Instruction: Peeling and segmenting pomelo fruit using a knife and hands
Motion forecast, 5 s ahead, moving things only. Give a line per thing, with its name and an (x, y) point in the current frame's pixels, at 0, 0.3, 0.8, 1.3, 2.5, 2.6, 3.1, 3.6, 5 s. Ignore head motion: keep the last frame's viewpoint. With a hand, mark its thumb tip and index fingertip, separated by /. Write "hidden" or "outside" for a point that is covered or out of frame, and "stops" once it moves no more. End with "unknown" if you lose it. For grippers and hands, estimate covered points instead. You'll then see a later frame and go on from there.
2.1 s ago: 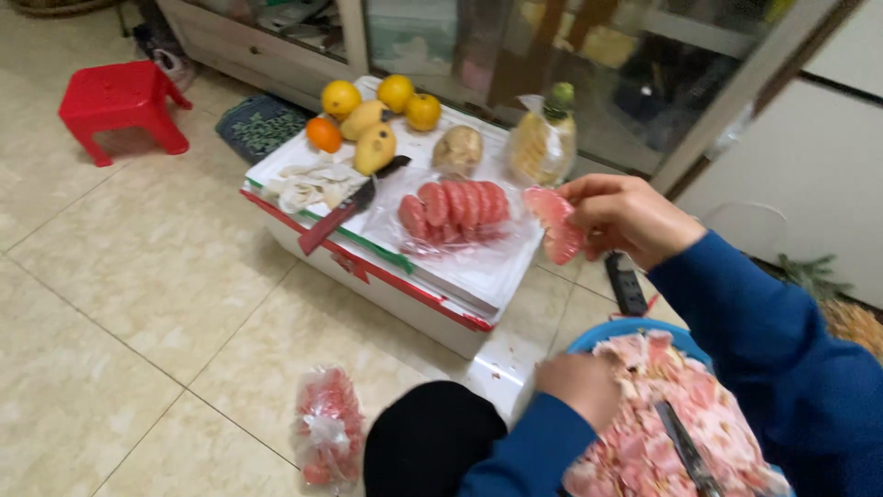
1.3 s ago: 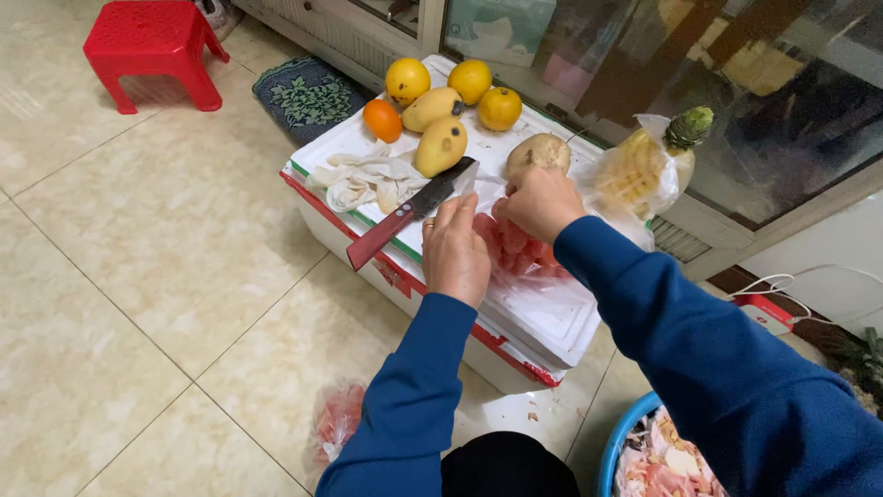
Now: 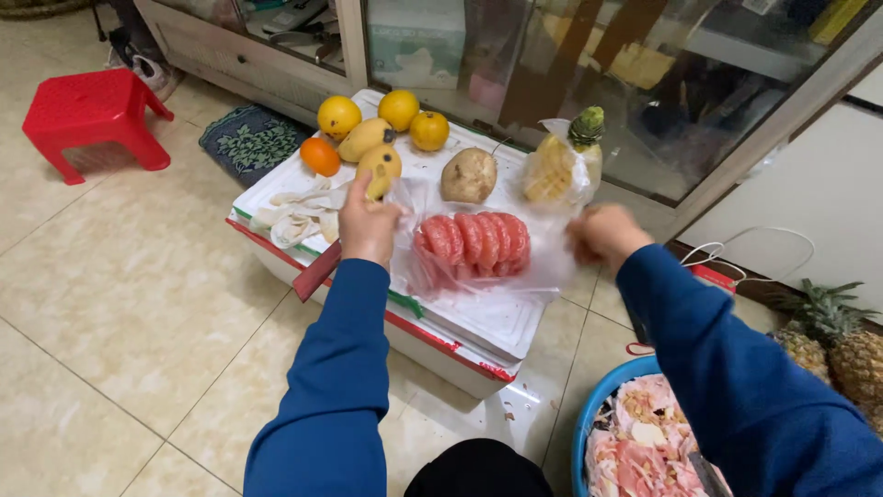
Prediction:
clear plastic bag of pomelo segments: (476, 248) (478, 240) (475, 239) (472, 236) (455, 226) stops
knife with brown wooden handle: (709, 476) (709, 476) (709, 476) (709, 476) (709, 476) (709, 476) outside outside outside
left hand: (407, 208)/(374, 169) (399, 204)/(362, 149) (405, 169)/(365, 119) (402, 171)/(381, 107) (434, 275)/(432, 231) (530, 313)/(526, 273) (620, 391)/(607, 360) (594, 427)/(598, 411) (675, 452)/(683, 436)
right hand: (568, 225)/(573, 227) (582, 174)/(587, 168) (533, 212)/(558, 139) (605, 142)/(612, 86) (765, 492)/(770, 439) outside outside outside outside

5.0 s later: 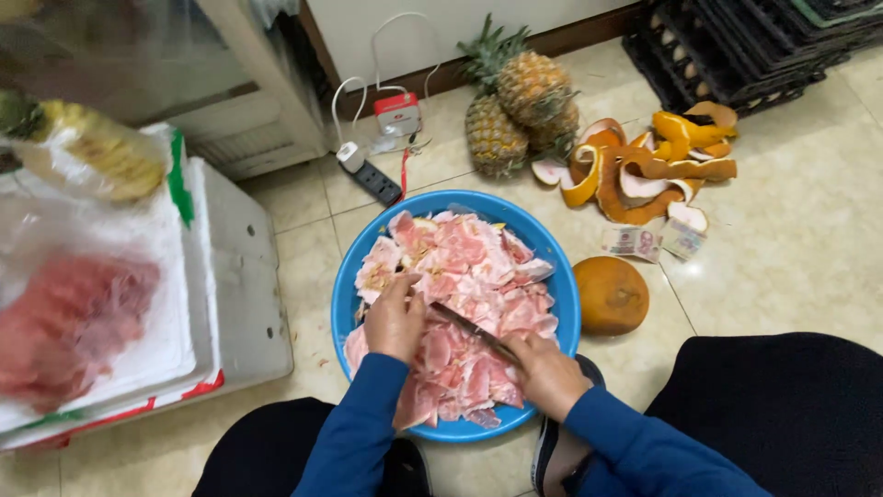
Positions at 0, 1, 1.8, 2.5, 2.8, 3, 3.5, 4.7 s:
knife with brown wooden handle: (493, 344) (516, 333) (498, 290) (426, 371) (440, 374) (429, 364) (399, 397) (387, 360)
pomelo segment with membrane: hidden hidden (406, 263) (371, 299) (367, 299) (363, 300) (349, 305) (383, 318)
left hand: (416, 300)/(417, 280) (527, 237)/(515, 234) (374, 269)/(388, 232) (330, 273)/(367, 274) (343, 282)/(355, 272) (343, 285)/(354, 272) (323, 291)/(336, 289) (371, 310)/(387, 308)
right hand: (518, 374)/(502, 341) (524, 367)/(504, 328) (507, 316)/(494, 291) (458, 383)/(446, 313) (466, 372)/(451, 311) (459, 368)/(449, 298) (428, 394)/(421, 332) (427, 373)/(406, 329)

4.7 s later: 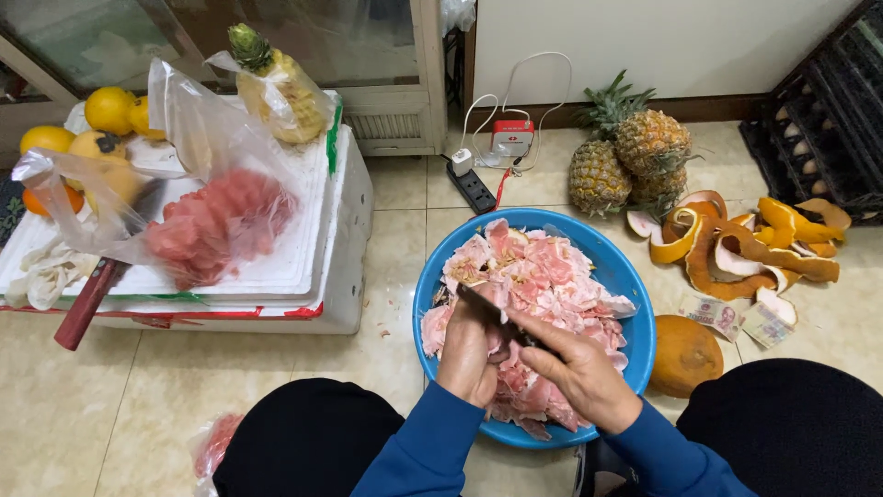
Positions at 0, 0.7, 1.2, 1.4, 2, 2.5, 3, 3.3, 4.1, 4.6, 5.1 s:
knife with brown wooden handle: (516, 329) (532, 356) (522, 338) (518, 329) (552, 283) (559, 291) (543, 335) stops
pomelo segment with membrane: (493, 301) (488, 298) (495, 296) (498, 297) (521, 322) (520, 327) (507, 306) (526, 320) (520, 304) (521, 306) (528, 308)
left hand: (485, 291)/(497, 294) (468, 288)/(485, 278) (487, 297)/(504, 291) (486, 300)/(507, 295) (511, 299)/(525, 291) (508, 296)/(525, 287) (486, 278)/(503, 270) (520, 310)/(518, 282) (531, 319)/(522, 283) (532, 325)/(525, 286) (532, 327)/(529, 288)
right hand: (524, 359)/(510, 317) (537, 382)/(534, 315) (522, 366)/(518, 310) (519, 360)/(513, 310) (564, 297)/(545, 270) (558, 298)/(556, 289) (562, 308)/(559, 273) (543, 307)/(528, 288) (550, 315)/(549, 310) (552, 315)/(551, 309) (551, 307)/(548, 304)

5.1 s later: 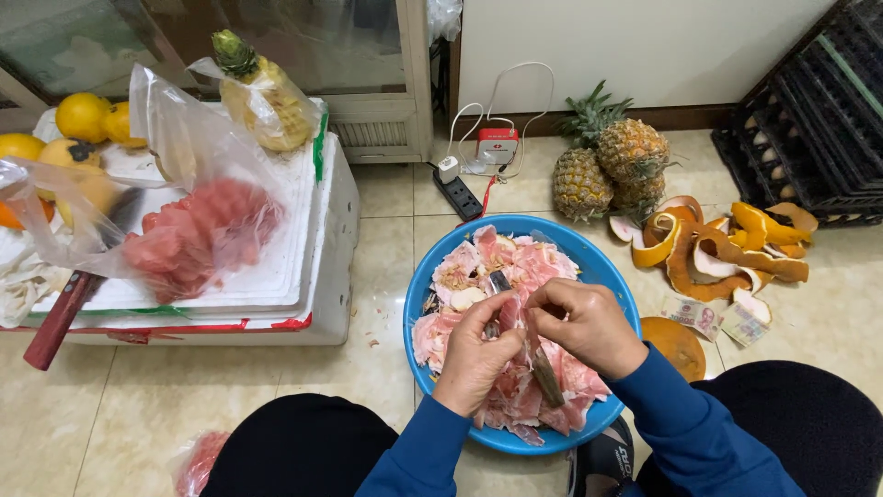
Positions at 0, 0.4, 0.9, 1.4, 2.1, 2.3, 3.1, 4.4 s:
left hand: (518, 337)/(515, 297) (532, 333)/(528, 290) (503, 315)/(496, 271) (497, 308)/(492, 270) (496, 315)/(504, 287) (495, 326)/(502, 282) (511, 344)/(503, 290) (507, 339)/(498, 289)
right hand: (538, 316)/(534, 313) (544, 315)/(544, 313) (553, 309)/(550, 304) (536, 317)/(538, 306) (552, 296)/(563, 296) (543, 323)/(546, 317) (533, 344)/(536, 334) (533, 329)/(534, 330)

